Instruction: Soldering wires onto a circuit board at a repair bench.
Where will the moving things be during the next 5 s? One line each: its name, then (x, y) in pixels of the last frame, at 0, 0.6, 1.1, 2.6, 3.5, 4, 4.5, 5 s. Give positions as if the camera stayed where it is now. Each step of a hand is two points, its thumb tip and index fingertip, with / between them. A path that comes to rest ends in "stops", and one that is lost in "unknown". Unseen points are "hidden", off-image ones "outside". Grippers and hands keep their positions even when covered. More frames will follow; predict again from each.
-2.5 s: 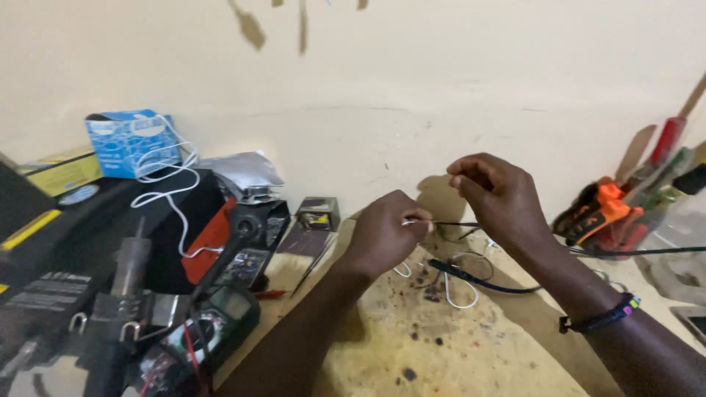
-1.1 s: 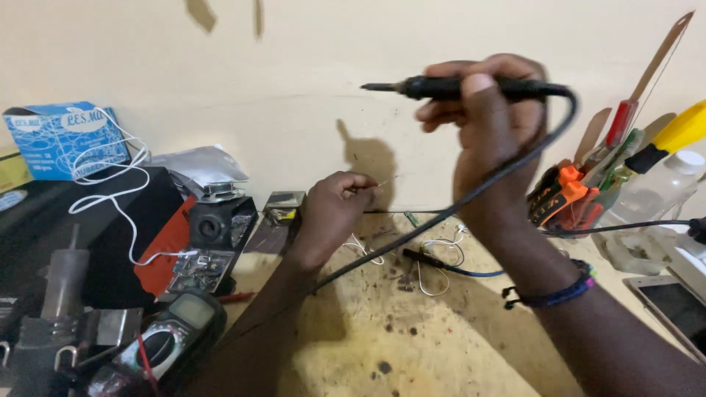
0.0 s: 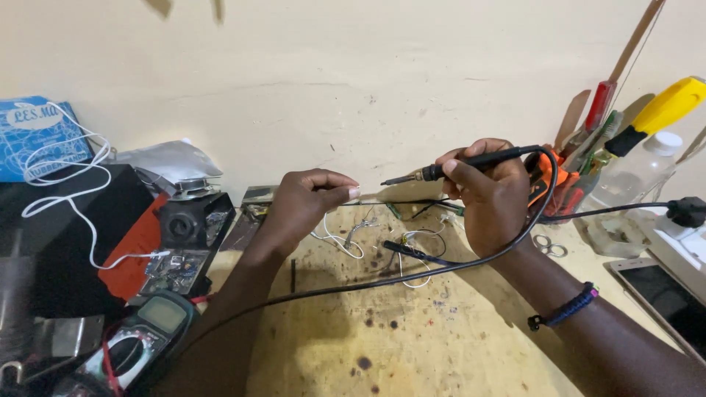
black soldering iron: (452, 168) (454, 184) (452, 181) (431, 180) (432, 183) (429, 185) (443, 175) (456, 177)
thin white wire: (340, 241) (345, 246) (342, 247) (355, 249) (354, 250) (353, 249) (342, 245) (334, 246)
left hand: (355, 191)/(358, 182) (362, 196)/(364, 189) (360, 200)/(363, 192) (391, 204)/(391, 197) (394, 209)/(395, 202) (389, 206)/(396, 197) (367, 192)/(369, 190) (357, 202)/(360, 201)
right hand: (446, 164)/(469, 151) (434, 186)/(453, 175) (442, 179)/(451, 172) (405, 202)/(408, 175) (412, 202)/(405, 188) (410, 206)/(403, 197) (437, 173)/(420, 164) (483, 145)/(449, 169)

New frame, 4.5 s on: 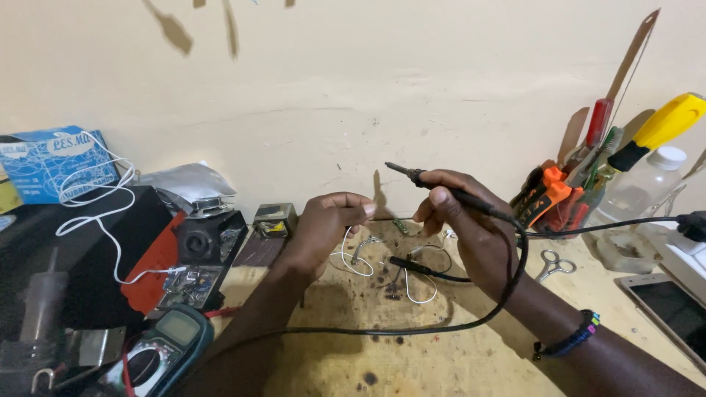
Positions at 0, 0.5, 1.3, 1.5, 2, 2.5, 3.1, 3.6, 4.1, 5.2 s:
black soldering iron: (443, 191) (459, 191) (453, 197) (451, 199) (451, 198) (451, 199) (449, 199) (449, 200) (454, 191) (451, 198)
left hand: (373, 207)/(375, 205) (363, 217)/(367, 215) stops
right hand: (438, 188)/(422, 180) (483, 161)/(452, 184) (440, 190)/(443, 191) (438, 194)/(442, 192) (437, 195)/(442, 191) (435, 196)/(440, 190) (435, 196)/(440, 191) (434, 197)/(440, 191) (444, 187)/(448, 184) (431, 192)/(436, 197)

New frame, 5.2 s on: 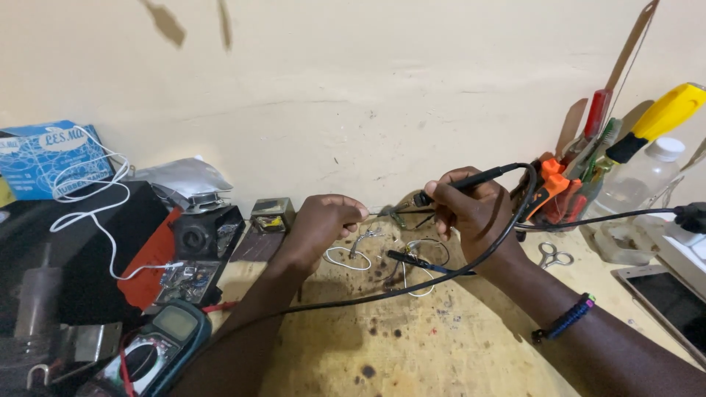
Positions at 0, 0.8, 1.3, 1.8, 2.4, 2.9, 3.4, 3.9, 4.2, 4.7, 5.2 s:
black soldering iron: (448, 191) (446, 193) (446, 192) (447, 191) (445, 192) (448, 191) (441, 187) (292, 200) (281, 202) (290, 198) (405, 156)
thin white wire: (346, 258) (346, 259) (347, 259) (346, 258) (347, 258) (347, 258) (324, 259) (262, 291) (259, 287) (266, 283) (273, 286)
left hand: (361, 214)/(366, 212) (359, 215)/(366, 214) (360, 215)/(366, 214) (360, 216)/(366, 214) (361, 215)/(366, 212) (360, 215)/(366, 213) (316, 217)/(321, 216) (248, 242)/(248, 251) (252, 241)/(251, 251) (256, 244)/(255, 255) (265, 236)/(264, 249)
right hand: (428, 185)/(433, 190) (427, 185)/(430, 191) (427, 186)/(430, 191) (428, 185)/(431, 190) (425, 185)/(431, 191) (428, 185)/(432, 191) (423, 181)/(427, 187) (276, 203)/(283, 209) (266, 211)/(274, 212) (273, 215)/(280, 216) (394, 150)/(398, 158)

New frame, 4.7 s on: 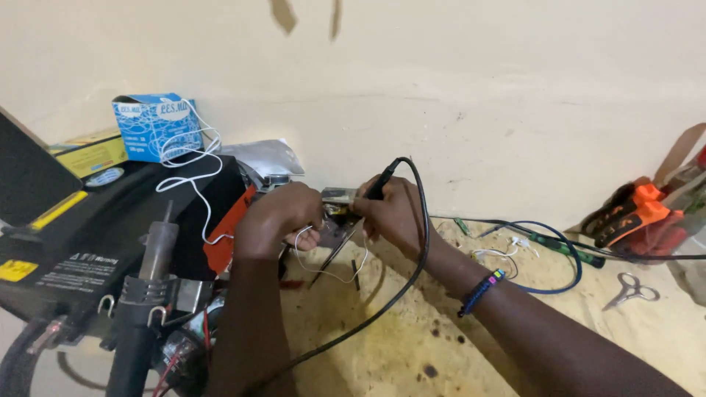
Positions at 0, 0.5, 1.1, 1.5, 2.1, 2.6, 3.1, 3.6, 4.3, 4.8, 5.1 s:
black soldering iron: (371, 194) (500, 167) (552, 191) (537, 208) (530, 211) stops
thin white wire: (329, 272) (334, 276) (390, 269) (403, 271) stops
left hand: (325, 233)/(321, 243) (334, 227)/(329, 239) (429, 209)/(430, 211) (439, 220)/(440, 222) stops
right hand: (353, 208)/(359, 210) (489, 159)/(491, 168) (549, 179)/(548, 185) (525, 204)/(527, 205) (520, 203)/(520, 203) stops

